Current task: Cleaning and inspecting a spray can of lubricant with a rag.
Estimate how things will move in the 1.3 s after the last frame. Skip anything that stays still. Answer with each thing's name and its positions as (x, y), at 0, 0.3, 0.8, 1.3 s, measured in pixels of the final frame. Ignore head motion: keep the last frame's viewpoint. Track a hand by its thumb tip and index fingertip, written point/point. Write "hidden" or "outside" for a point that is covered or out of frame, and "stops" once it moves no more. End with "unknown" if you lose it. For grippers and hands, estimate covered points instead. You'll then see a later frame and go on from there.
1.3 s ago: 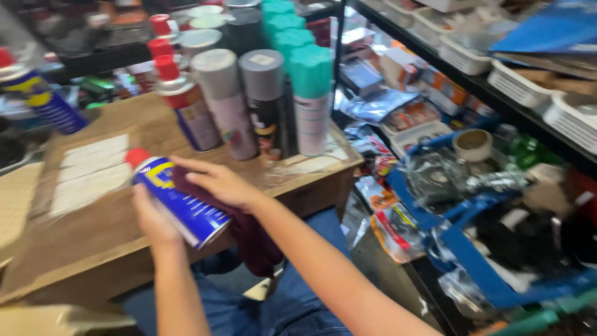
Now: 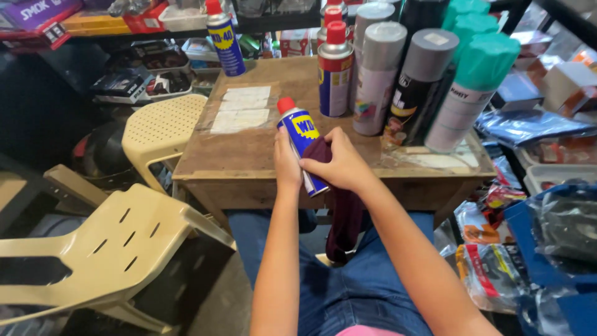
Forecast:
dark maroon rag: (342, 203) (343, 202) (340, 203) (339, 189)
right hand: (301, 164)/(325, 143) (314, 165)/(324, 146) (299, 170)/(327, 142) (283, 107)/(314, 91)

